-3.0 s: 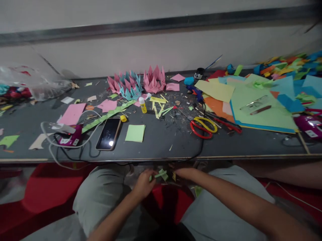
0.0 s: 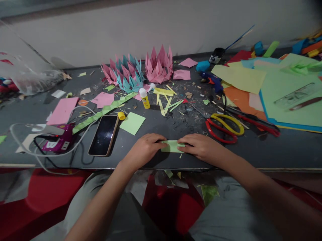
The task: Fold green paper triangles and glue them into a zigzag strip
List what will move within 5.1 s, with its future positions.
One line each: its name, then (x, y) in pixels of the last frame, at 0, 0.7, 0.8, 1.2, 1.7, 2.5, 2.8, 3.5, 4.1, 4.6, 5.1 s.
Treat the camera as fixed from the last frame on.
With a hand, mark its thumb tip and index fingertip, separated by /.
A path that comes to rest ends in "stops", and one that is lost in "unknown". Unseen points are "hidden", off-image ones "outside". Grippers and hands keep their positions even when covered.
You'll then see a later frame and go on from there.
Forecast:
light green paper square: (172, 146) (172, 146) (172, 147) (177, 147) (173, 146) (173, 145) (167, 137) (168, 145) (169, 145) (172, 140) (172, 141)
left hand: (160, 145)/(167, 148) (161, 145)/(167, 148) (163, 146)/(167, 150) (166, 153)/(174, 146) (157, 151)/(163, 140) (163, 144)/(165, 144) (156, 134)/(153, 130) (160, 141)/(156, 144) (158, 140)/(160, 139) (164, 140)/(167, 137) (166, 140)/(169, 138)
right hand: (186, 148)/(177, 149) (186, 147)/(177, 150) (186, 147)/(177, 150) (185, 149)/(176, 149) (184, 150)/(181, 141) (174, 144)/(176, 144) (172, 134)/(171, 134) (172, 136)/(173, 139) (176, 141)/(168, 140) (178, 136)/(170, 135) (176, 137)/(170, 136)

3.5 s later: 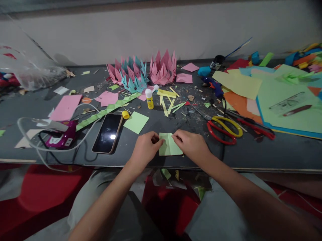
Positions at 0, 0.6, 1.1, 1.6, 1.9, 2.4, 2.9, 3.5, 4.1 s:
light green paper square: (170, 145) (171, 144) (174, 139) stops
left hand: (163, 140)/(159, 143) (162, 138)/(163, 138) (167, 139)/(170, 136) (169, 139)/(172, 138) (169, 140)/(173, 137) (170, 143)/(174, 140) (170, 142)/(173, 140) (169, 141)/(174, 138) (169, 141)/(172, 138)

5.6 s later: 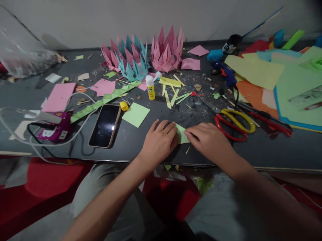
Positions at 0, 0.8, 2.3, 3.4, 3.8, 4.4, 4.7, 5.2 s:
light green paper square: (181, 135) (173, 135) (175, 129) (177, 129) stops
left hand: (177, 137)/(177, 129) (166, 146)/(168, 133) (171, 139)/(175, 138) (175, 146)/(174, 148) (175, 139)/(174, 136) (179, 134)/(176, 130) (180, 134)/(177, 121) (181, 134)/(176, 123)
right hand: (186, 133)/(185, 135) (178, 131)/(172, 122) (179, 131)/(180, 135) (184, 132)/(187, 129) (183, 128)/(186, 127) (184, 131)/(178, 128) stops

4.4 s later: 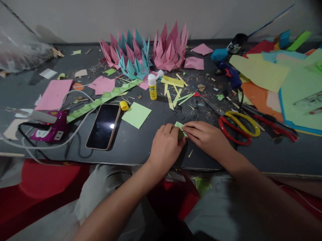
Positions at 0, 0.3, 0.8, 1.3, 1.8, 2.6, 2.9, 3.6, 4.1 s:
light green paper square: (180, 130) (181, 132) (181, 131) (181, 131) (183, 132) (184, 140) (190, 144) stops
left hand: (182, 136)/(179, 132) (183, 136)/(180, 122) (184, 136)/(179, 125) (183, 137)/(179, 122) (184, 137)/(178, 122) (179, 131)/(182, 127) (180, 135)/(181, 136) stops
right hand: (187, 133)/(181, 130) (188, 133)/(181, 130) (187, 132)/(180, 130) (188, 133)/(182, 130) (192, 132)/(188, 126) (189, 129)/(183, 129) (186, 132)/(184, 132) (195, 135)/(187, 136) (195, 136)/(187, 137)

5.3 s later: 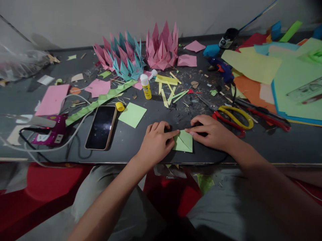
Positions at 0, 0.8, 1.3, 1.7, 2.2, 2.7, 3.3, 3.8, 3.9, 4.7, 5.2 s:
light green paper square: (183, 141) (177, 128) (178, 129) (179, 127) (179, 126) (179, 126) (180, 126) (179, 127) (180, 127) (179, 133) (176, 129)
left hand: (172, 137)/(178, 132) (174, 142)/(175, 139) (179, 147)/(179, 143) (181, 138)/(177, 140) (179, 137)/(177, 139) (179, 137)/(176, 140) (179, 137)/(176, 140) (179, 139)/(178, 136) (176, 138)/(177, 136) (172, 135)/(173, 135) (176, 141)/(175, 142)
right hand: (192, 131)/(187, 133) (184, 140)/(182, 142) (190, 135)/(188, 138) (186, 134)/(188, 136) (185, 133)/(190, 136) (185, 132)/(190, 135) (189, 133)/(193, 131) (185, 125)/(174, 123) (187, 125)/(175, 123) (184, 137)/(175, 131) (186, 136)/(185, 139)

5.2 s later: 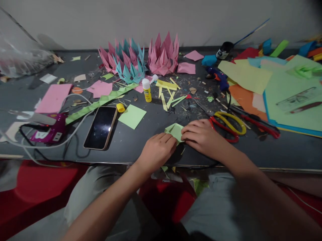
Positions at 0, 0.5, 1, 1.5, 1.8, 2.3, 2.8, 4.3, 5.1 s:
left hand: (174, 143)/(173, 144) (177, 141)/(175, 141) (176, 140)/(176, 140) (178, 147)/(178, 142) (175, 142)/(177, 140) (168, 141)/(169, 141) (170, 141)/(170, 142) (163, 137)/(171, 141) (163, 130)/(162, 131)
right hand: (184, 139)/(182, 141) (186, 137)/(183, 141) (182, 134)/(184, 136) (182, 136)/(185, 135) (186, 135)/(186, 133) (181, 136)/(178, 137) (183, 148)/(175, 144) (187, 144)/(177, 141) (175, 125)/(175, 124)

